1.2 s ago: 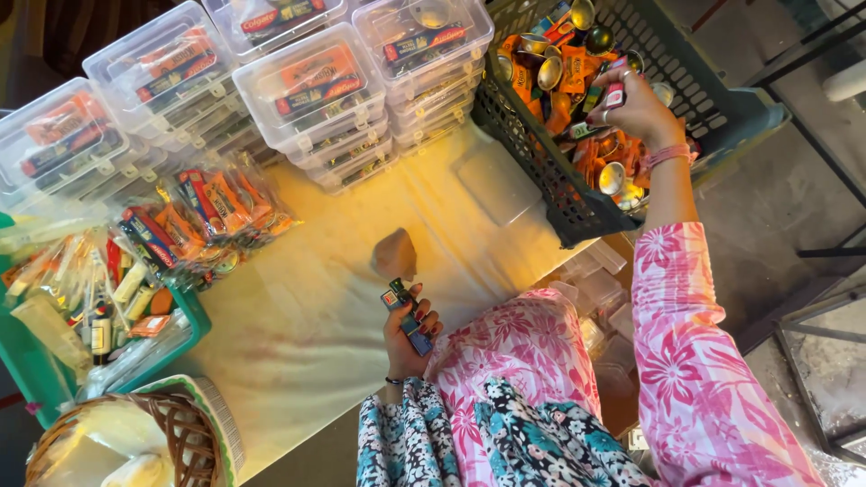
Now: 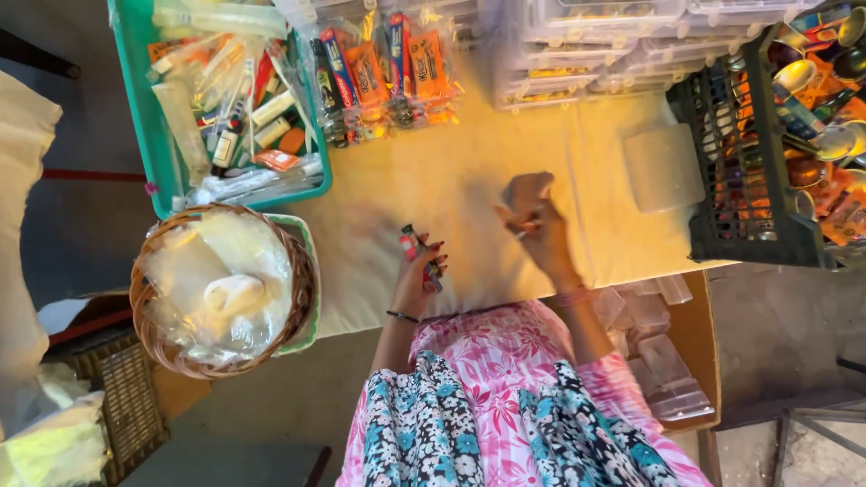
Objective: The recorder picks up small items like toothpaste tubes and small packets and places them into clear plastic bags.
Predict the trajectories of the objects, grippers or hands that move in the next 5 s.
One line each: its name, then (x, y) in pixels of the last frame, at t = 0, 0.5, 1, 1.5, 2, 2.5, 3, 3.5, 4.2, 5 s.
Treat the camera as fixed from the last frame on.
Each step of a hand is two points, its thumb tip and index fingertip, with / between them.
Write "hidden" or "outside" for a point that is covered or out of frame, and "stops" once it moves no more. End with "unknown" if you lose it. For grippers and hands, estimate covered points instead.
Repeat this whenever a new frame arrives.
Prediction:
orange sachet: (510, 219) (480, 234) (475, 212) (466, 177) (437, 195) (478, 180) hidden hidden (443, 235) (465, 202)
small brown cloth: (528, 192) (535, 201) (523, 205) (437, 200) (455, 196) (455, 241) (453, 223) (446, 233) (434, 238) (502, 205)
red and blue toothpaste tube: (419, 260) (412, 255) (402, 250) stops
small dark green bottle: (425, 257) (389, 232) stops
left hand: (431, 249)/(427, 235) (450, 225)/(422, 201) (486, 216)/(482, 189) (376, 183)/(441, 138) (400, 181)/(452, 143) (402, 183)/(456, 137) (413, 186)/(445, 147) (392, 188)/(452, 151) (402, 187)/(450, 153) (442, 195)/(471, 155)
right hand: (510, 223)/(524, 217) (529, 220)/(535, 191) (529, 203)/(522, 201) (443, 225)/(438, 179) (463, 215)/(459, 165) (468, 236)/(468, 210) (468, 249)/(432, 229) (477, 240)/(455, 207) (469, 241)/(447, 206) (487, 191)/(505, 198)

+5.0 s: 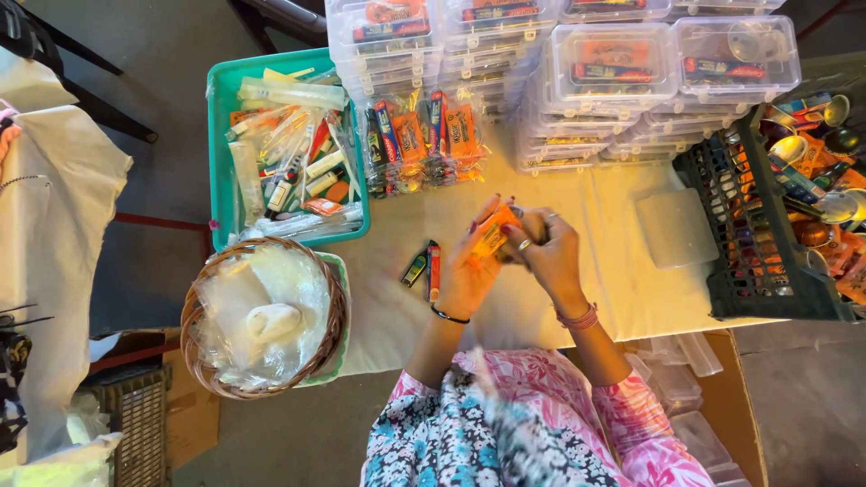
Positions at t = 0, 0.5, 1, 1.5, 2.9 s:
orange sachet: (491, 234) (499, 228) (490, 211) (460, 254) (468, 243)
small brown cloth: (525, 233) (529, 227) (457, 237) (461, 219) (494, 208)
left hand: (472, 228)/(496, 198) (466, 230)/(497, 199) (449, 239)/(475, 204) (431, 227)/(473, 206) (434, 226)/(467, 203)
right hand: (509, 232)/(525, 239) (528, 216)/(535, 210) (490, 237)/(489, 209) (476, 251)/(462, 218) (504, 234)/(494, 218)

